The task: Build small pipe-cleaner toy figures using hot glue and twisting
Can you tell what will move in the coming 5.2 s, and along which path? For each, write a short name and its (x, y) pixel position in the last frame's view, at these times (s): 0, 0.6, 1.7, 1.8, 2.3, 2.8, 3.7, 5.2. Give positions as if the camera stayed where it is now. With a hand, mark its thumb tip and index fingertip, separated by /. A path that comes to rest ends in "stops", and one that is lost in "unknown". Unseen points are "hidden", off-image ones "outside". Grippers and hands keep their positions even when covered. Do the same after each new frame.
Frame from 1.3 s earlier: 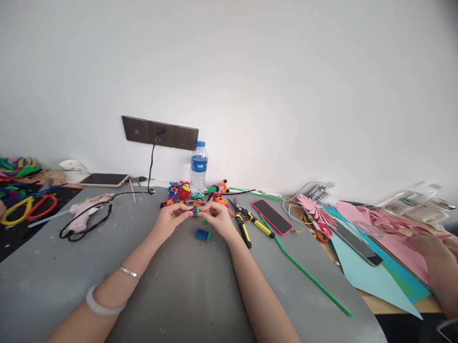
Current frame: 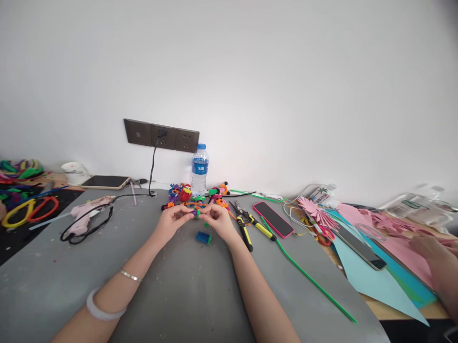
right hand: (199, 216)/(202, 215) (199, 216)/(201, 215) (199, 216)/(201, 216) (199, 216)/(201, 216) (199, 216)/(201, 216) (199, 217)/(201, 216) (207, 206)/(206, 206) (200, 212)/(203, 213)

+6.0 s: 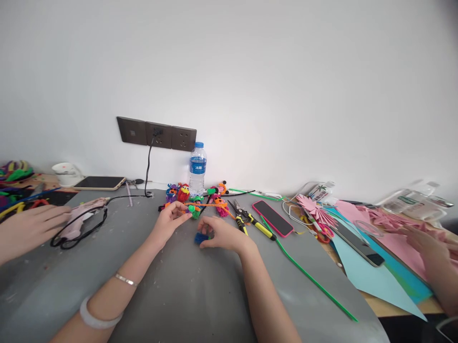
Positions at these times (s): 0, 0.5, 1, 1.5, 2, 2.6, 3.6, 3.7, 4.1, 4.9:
green pipe-cleaner figure: (195, 211) (195, 211) (195, 211) (196, 212) (198, 213) (197, 209) (199, 205) (200, 204) (202, 204) (204, 209)
blue pipe-cleaner coil with green end: (201, 238) (206, 211) (204, 223) (218, 252) (218, 252) (219, 254) (208, 231) (200, 218) (192, 211) (199, 219)
left hand: (191, 213)/(186, 212) (192, 214)/(188, 210) (189, 208)/(187, 209) (193, 213)/(188, 211) (197, 217)/(193, 219) (213, 260)/(222, 255) (203, 235)/(203, 230) (199, 224)/(196, 217) (195, 217)/(192, 208) (201, 223)/(195, 217)
right hand: (201, 247)/(199, 233) (206, 216)/(205, 208) (203, 215)/(202, 206) (202, 214)/(198, 212) (197, 220)/(198, 215) (211, 205)/(214, 205) (211, 203)/(215, 205) (212, 203)/(215, 204) (210, 204)/(211, 201) (206, 210)/(201, 207)

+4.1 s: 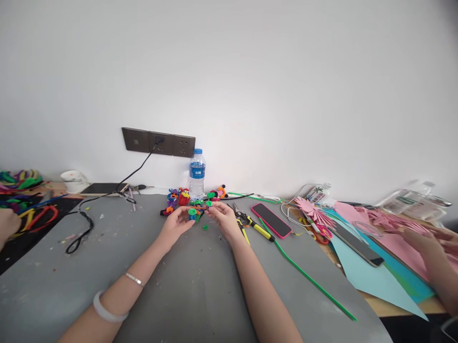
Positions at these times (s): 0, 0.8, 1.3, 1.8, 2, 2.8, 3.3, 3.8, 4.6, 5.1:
green pipe-cleaner figure: (202, 207) (204, 212) (205, 213) (205, 214) (204, 214) (196, 212) (195, 213) (197, 213) (193, 211) (195, 209)
blue pipe-cleaner coil with green end: (192, 214) (199, 221) (199, 221) (198, 221) (197, 220) (185, 208) (182, 209) (190, 209) (185, 204) (193, 208)
pink hot glue gun: (77, 220) (77, 220) (77, 220) (77, 220) (77, 220) (77, 220) (77, 220) (77, 220) (81, 216) (75, 201)
left hand: (196, 219)/(193, 211) (201, 225)/(196, 220) (201, 224)/(193, 221) (201, 225)/(196, 219) (201, 225)/(195, 221) (191, 213)/(186, 209) (192, 214)/(187, 210) (195, 216)/(192, 211) (190, 208)/(187, 206) (197, 214)/(194, 212)
right hand: (210, 207)/(210, 205) (206, 213)/(201, 210) (207, 215)/(202, 212) (207, 216)/(204, 214) stops

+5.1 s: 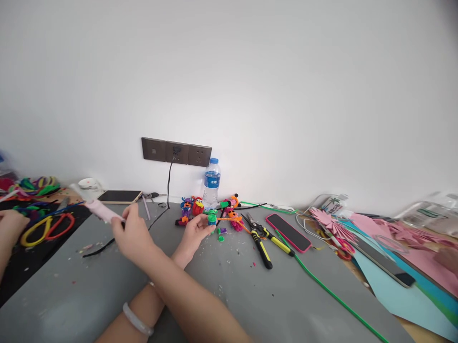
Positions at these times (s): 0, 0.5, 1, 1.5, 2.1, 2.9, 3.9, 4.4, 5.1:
blue pipe-cleaner coil with green end: (211, 219) (208, 218) (206, 217) (202, 218) (200, 216) stops
pink hot glue gun: (102, 212) (209, 208) (239, 226) (231, 233) (229, 234) stops
left hand: (216, 226)/(211, 223) (201, 218)/(205, 221) (212, 222)/(206, 217) (207, 223)/(203, 216) (203, 220)/(201, 214) stops
right hand: (116, 222)/(120, 216) (200, 230)/(203, 221) (226, 238)/(218, 227) (227, 239)/(211, 238) (223, 239)/(209, 244) (222, 239)/(209, 246) (220, 241)/(209, 249) (225, 238)/(212, 248) (222, 241)/(211, 252)

